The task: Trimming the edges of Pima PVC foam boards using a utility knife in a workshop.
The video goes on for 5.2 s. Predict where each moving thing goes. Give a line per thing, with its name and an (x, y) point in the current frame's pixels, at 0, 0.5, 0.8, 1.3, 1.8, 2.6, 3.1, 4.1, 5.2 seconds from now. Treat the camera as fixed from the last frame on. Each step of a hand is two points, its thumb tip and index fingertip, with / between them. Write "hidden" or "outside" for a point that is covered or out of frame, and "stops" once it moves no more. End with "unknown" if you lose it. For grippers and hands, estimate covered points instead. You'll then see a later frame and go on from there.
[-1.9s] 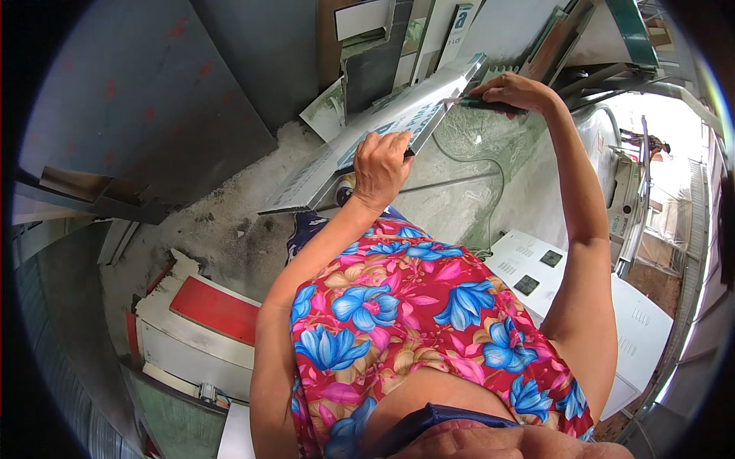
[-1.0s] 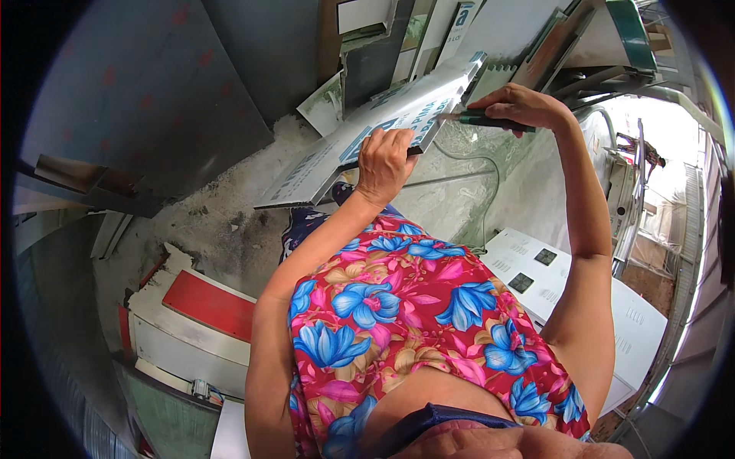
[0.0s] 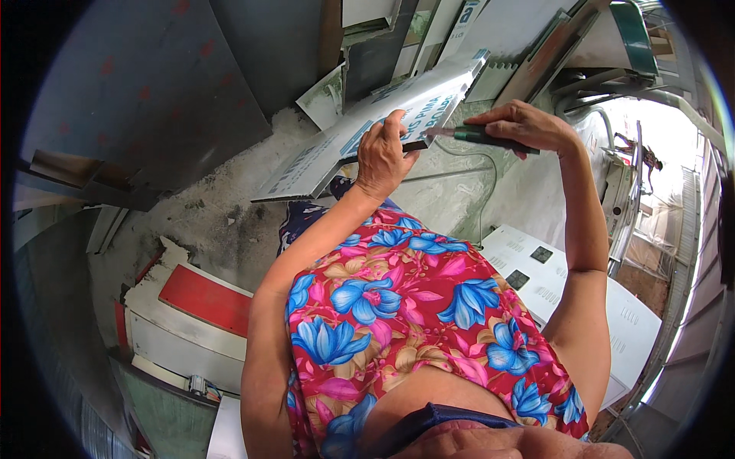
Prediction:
Pima PVC foam board with blue lettering: (370, 129) (384, 120) (412, 112) (488, 88) (487, 97) (492, 67) (485, 71) (492, 74) (488, 58)
green and black utility knife: (480, 137) (491, 148) (525, 127) (492, 101) (504, 67) (535, 47) (525, 61) (516, 64) (561, 59)
left hand: (412, 152)/(402, 112) (420, 146)/(408, 104) (431, 131)/(432, 99) (443, 76)/(438, 60) (445, 92)/(449, 63) (468, 75)/(463, 50) (460, 73)/(456, 52) (472, 74)/(460, 66) (406, 88)/(401, 74)
right hand: (484, 128)/(466, 120) (493, 136)/(475, 128) (527, 122)/(506, 117) (488, 119)/(501, 92) (500, 80)/(509, 61) (538, 58)/(536, 42) (520, 62)/(529, 51) (510, 77)/(522, 59) (561, 74)/(561, 59)

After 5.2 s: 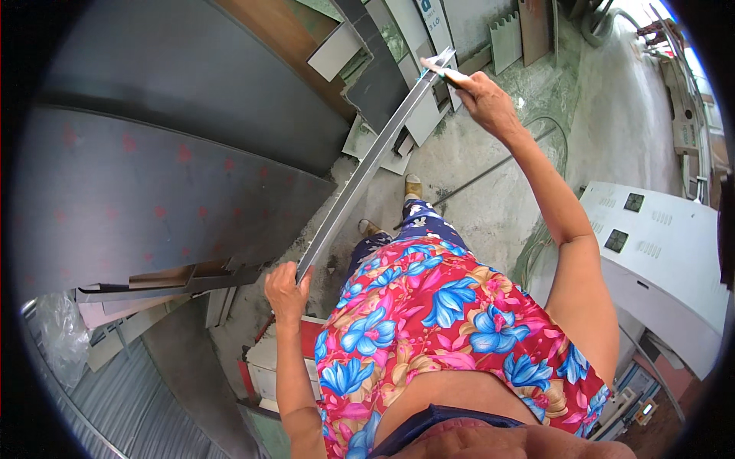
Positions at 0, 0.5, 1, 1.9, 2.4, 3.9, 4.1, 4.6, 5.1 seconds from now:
Pima PVC foam board with blue lettering: (373, 161) (368, 159) (333, 190) (322, 193) (317, 196) (452, 297) (440, 323) (442, 358) (442, 359)
green and black utility knife: (448, 76) (469, 70) (322, 152) (353, 118) (346, 144) (483, 277) (482, 305) (485, 344) (492, 351)
left hand: (309, 269)/(295, 275) (304, 259)/(289, 265) (307, 225)/(291, 224) (266, 210)/(264, 195) (265, 219)/(259, 212) (405, 321)/(397, 313) (400, 339)/(397, 331) (415, 356)/(410, 346) (441, 359)/(435, 350)
right hand: (459, 94)/(447, 76) (463, 84)/(463, 60) (338, 168)/(320, 138) (354, 132)/(354, 110) (352, 157)/(348, 134) (495, 280)/(486, 272) (492, 313)/(484, 303) (483, 354)/(483, 340) (487, 360)/(487, 347)

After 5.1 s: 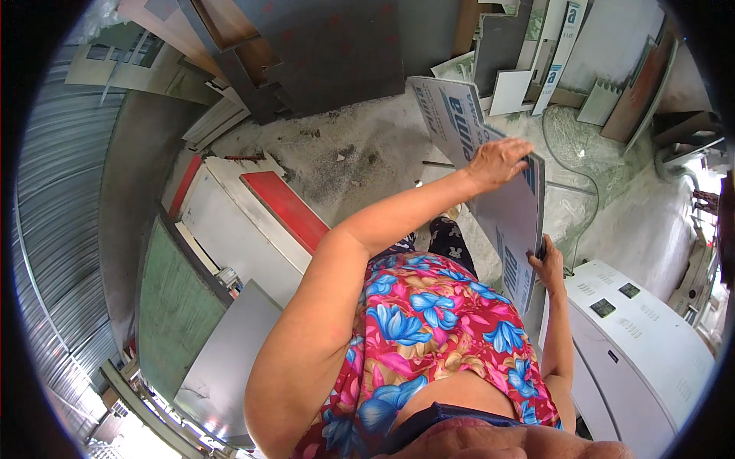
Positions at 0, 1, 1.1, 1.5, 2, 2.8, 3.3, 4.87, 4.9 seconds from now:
Pima PVC foam board with blue lettering: (500, 201) (539, 252) (541, 250) (522, 237) (461, 169) (506, 102) (562, 77) (561, 61) (560, 61)
green and black utility knife: (541, 247) (561, 188) (558, 190) (525, 166) (476, 88) (542, 89) (586, 41) (564, 35) (563, 33)
left hand: (522, 170)/(529, 147) (543, 278)/(538, 250) (538, 275)/(534, 247) (515, 252)/(506, 236) (425, 184)/(419, 152) (500, 69)/(474, 64) (561, 39)/(546, 35) (558, 32)/(544, 29) (558, 32)/(544, 29)
right hand: (529, 257)/(539, 238) (546, 207)/(555, 194) (541, 205)/(551, 192) (509, 190)/(522, 175) (441, 111)/(463, 107) (543, 92)/(535, 86) (586, 46)/(586, 39) (566, 39)/(564, 31) (565, 39)/(564, 31)

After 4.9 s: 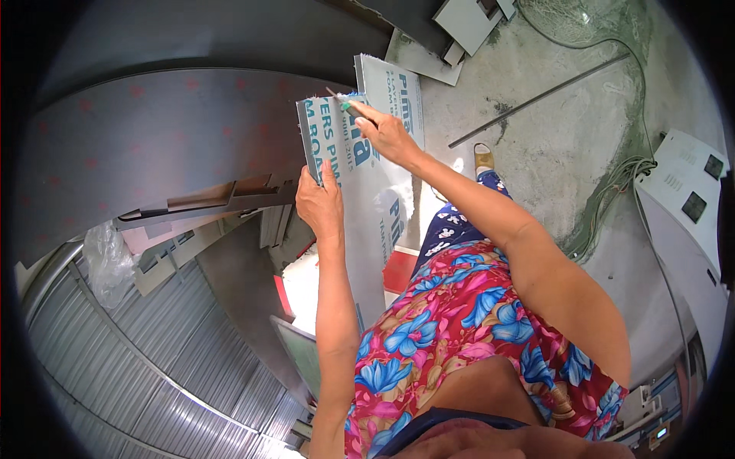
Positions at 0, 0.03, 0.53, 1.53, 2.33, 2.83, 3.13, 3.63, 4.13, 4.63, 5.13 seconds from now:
Pima PVC foam board with blue lettering: (367, 184) (367, 183) (363, 177) (363, 169) (372, 171) (373, 172) (374, 173) (369, 176) (359, 175) (354, 178) hidden
green and black utility knife: (350, 109) (347, 109) (359, 104) (363, 99) (370, 103) (373, 104) (375, 105) (376, 106) (370, 101) (349, 105) (364, 105)
left hand: (326, 160)/(318, 167) (326, 159)/(318, 166) (321, 155)/(315, 162) (321, 152)/(315, 159) (330, 150)/(323, 157) (332, 151)/(323, 159) (332, 152)/(326, 161) (327, 154)/(321, 162) (317, 156)/(313, 164) (310, 159)/(307, 167) unknown
right hand: (355, 119)/(349, 96) (354, 120)/(347, 96) (358, 115)/(355, 97) (367, 110)/(361, 96) (380, 111)/(374, 99) (377, 118)/(375, 99) (377, 117)/(375, 97) (381, 114)/(377, 98) (375, 109)/(369, 98) (357, 109)/(345, 99) (368, 111)/(363, 98)

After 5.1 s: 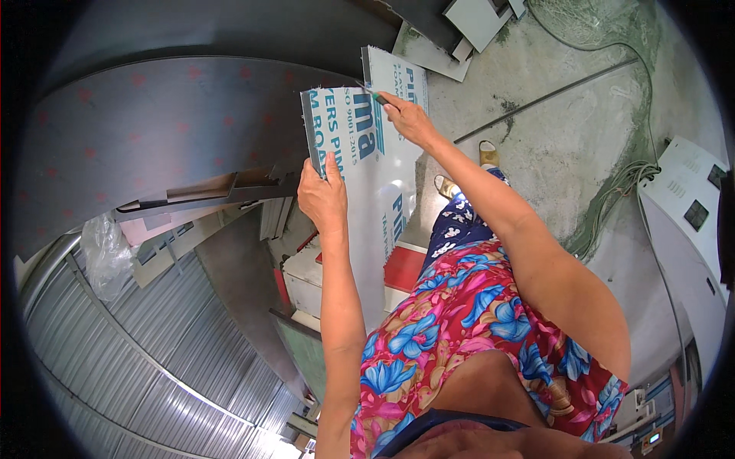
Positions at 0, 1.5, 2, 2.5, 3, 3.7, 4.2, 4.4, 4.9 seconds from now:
Pima PVC foam board with blue lettering: hidden (391, 201) (394, 205) (397, 210) (392, 216) (378, 234) (362, 243) (359, 241) (351, 242)
green and black utility knife: (379, 99) (381, 126) (377, 144) (377, 142) (375, 142) (349, 151) (335, 183) (335, 171) (329, 180)
right hand: (384, 106)/(378, 91) (388, 121)/(370, 104) (379, 125)/(365, 133) (377, 130)/(358, 129) (376, 142)/(364, 125) (351, 155)/(338, 135) (342, 184)/(327, 169) (340, 183)/(325, 167) (336, 182)/(320, 167)

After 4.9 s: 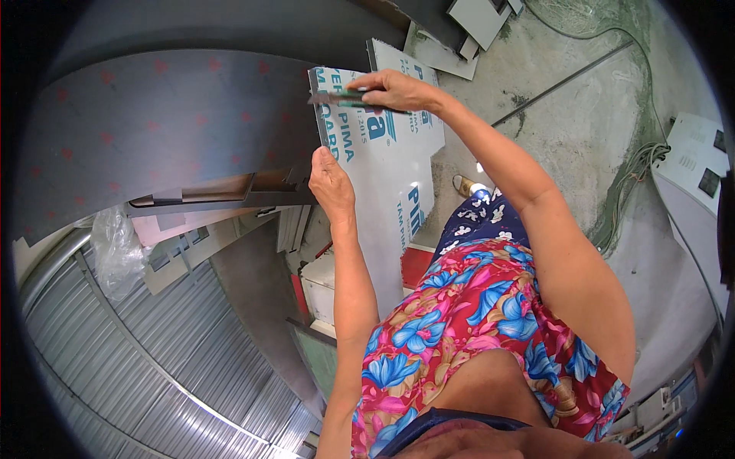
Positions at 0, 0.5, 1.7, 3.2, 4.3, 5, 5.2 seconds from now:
Pima PVC foam board with blue lettering: (379, 164) (377, 168) (369, 198) (356, 222) (368, 208) (374, 198) (373, 198)
green and black utility knife: (354, 100) (355, 94) (341, 136) (323, 99) (352, 222) (354, 175) (353, 198)
left hand: (322, 147)/(330, 150) (322, 150)/(330, 151) (339, 224)/(333, 220) (334, 241)/(326, 232) (344, 230)/(336, 224) (351, 217)/(345, 210) (351, 216)/(344, 210)
right hand: (362, 100)/(345, 89) (365, 97)/(350, 86) (352, 127)/(337, 118) (330, 123)/(313, 105) (368, 223)/(343, 220) (366, 185)/(348, 178) (365, 198)/(347, 192)

